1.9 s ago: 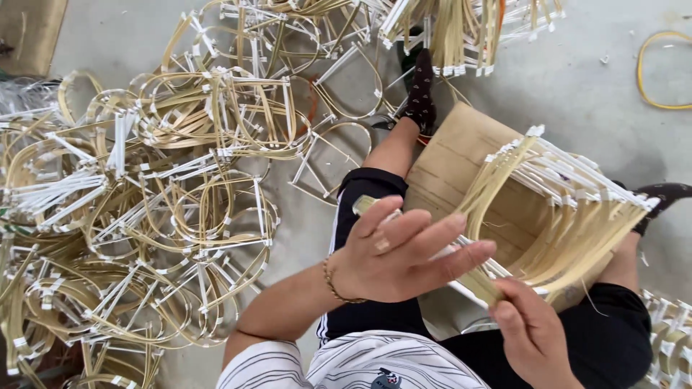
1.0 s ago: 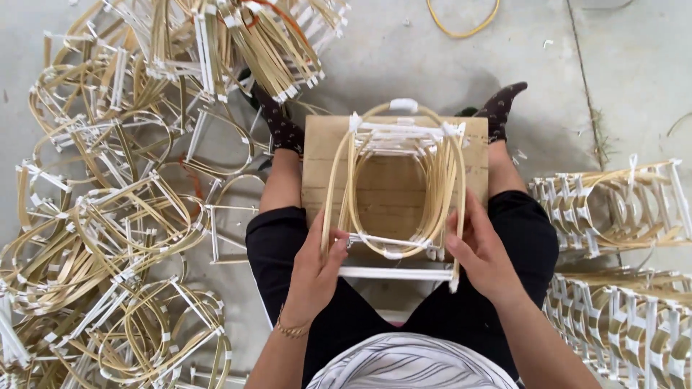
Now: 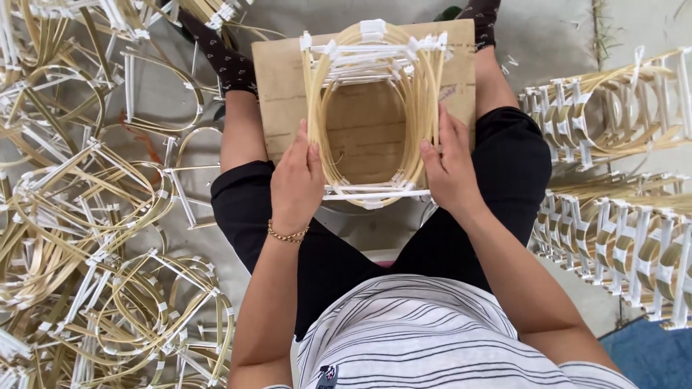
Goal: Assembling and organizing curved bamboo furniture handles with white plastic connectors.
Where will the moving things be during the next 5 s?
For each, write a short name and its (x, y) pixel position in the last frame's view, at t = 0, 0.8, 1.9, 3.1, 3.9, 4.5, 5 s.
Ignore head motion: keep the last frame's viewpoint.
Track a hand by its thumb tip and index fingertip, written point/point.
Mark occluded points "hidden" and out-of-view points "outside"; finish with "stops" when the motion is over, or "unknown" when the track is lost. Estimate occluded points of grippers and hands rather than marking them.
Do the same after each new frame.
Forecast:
stack of bamboo handles: (373, 119) (373, 114) (384, 183) stops
white plastic tie strip: hidden hidden hidden (488, 202) (469, 198) (476, 195) (466, 210)
left hand: (314, 145)/(304, 118) (314, 135)/(304, 108) (162, 217)/(163, 209) (375, 174)/(375, 176) (395, 176)/(395, 175) (366, 182)/(362, 173) (414, 191)/(401, 194)
right hand: (425, 142)/(442, 103) (423, 137)/(439, 98) (454, 231)/(455, 227) (427, 157)/(428, 153) (404, 173)/(400, 177) (431, 177)/(433, 176) (486, 194)/(482, 204)

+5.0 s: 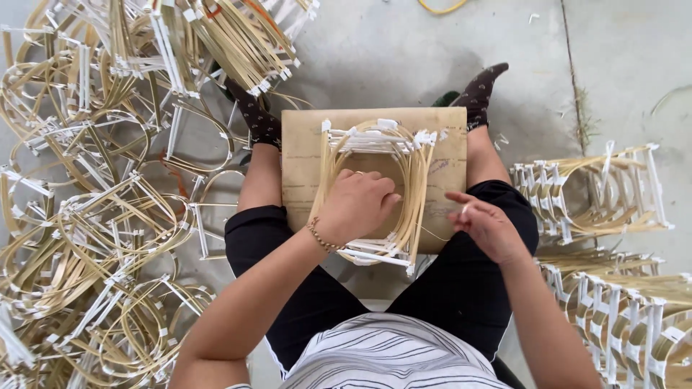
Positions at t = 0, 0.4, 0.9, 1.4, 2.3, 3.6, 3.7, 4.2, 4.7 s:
white plastic tie strip: (443, 225) (418, 192) (405, 208) (419, 198) (432, 217) (423, 197) (415, 201) (442, 202) (433, 199)
left hand: (395, 197)/(385, 200) (416, 199)/(409, 195) (414, 175)/(408, 204) (395, 178)/(396, 179) (424, 216)/(421, 221) (428, 187)/(429, 179) (420, 178)/(424, 173) (425, 203)/(429, 193) (415, 197)/(413, 195)
right hand: (465, 216)/(461, 226) (437, 195)/(432, 180) (415, 213)/(410, 213) (431, 209)/(432, 204) (470, 210)/(469, 225) (423, 211)/(419, 205) (430, 204)/(422, 200) (437, 208)/(436, 204) (439, 202)/(441, 195)

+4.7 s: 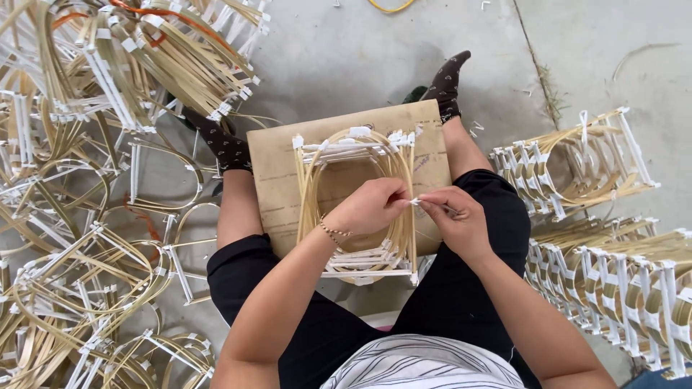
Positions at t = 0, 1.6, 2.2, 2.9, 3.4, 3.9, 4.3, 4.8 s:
white plastic tie strip: (419, 202) (419, 226) stops
white plastic tie strip: hidden hidden (381, 254) (350, 240) (323, 232) (253, 237) (340, 258) (311, 259)
left hand: (402, 203)/(399, 201) (222, 159)/(247, 164) (234, 264)/(245, 255) (345, 212)/(349, 218) (333, 228)/(333, 230) (220, 245)/(213, 252) (314, 287)/(306, 282) (314, 261)/(302, 265)
right hand: (425, 204)/(426, 197) (464, 49)/(455, 45) (436, 213)/(446, 205) (332, 193)/(330, 181) (317, 189)/(313, 177) (329, 216)/(322, 204) (350, 241)/(354, 235) (341, 251)/(341, 262)

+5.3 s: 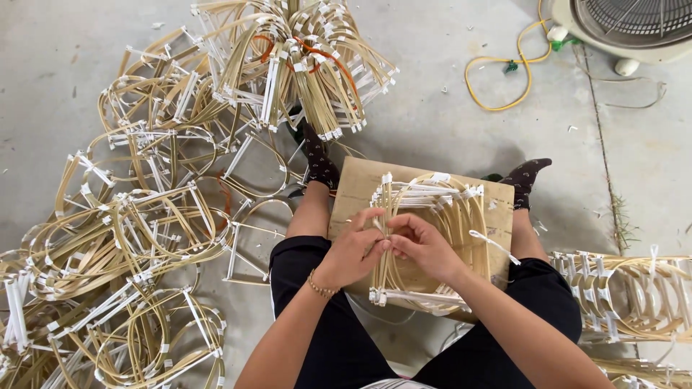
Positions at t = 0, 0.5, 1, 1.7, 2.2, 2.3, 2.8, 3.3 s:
white plastic tie strip: (387, 237) (374, 250) (397, 256) (387, 245) (377, 245) (377, 258) (375, 248) (357, 228)
left hand: (387, 244)/(386, 241) (388, 260)/(370, 221) (384, 262)/(386, 255) (357, 240)/(364, 243) (354, 233)/(361, 237) (357, 232)/(360, 238) (379, 253)/(379, 241) (357, 249)/(364, 240)
right hand: (394, 237)/(386, 234) (386, 247)/(378, 247) (390, 263)/(389, 254) (414, 257)/(408, 249) (401, 236)/(402, 250) (394, 247)/(400, 261) (381, 246)/(371, 244) (375, 240)/(371, 240)

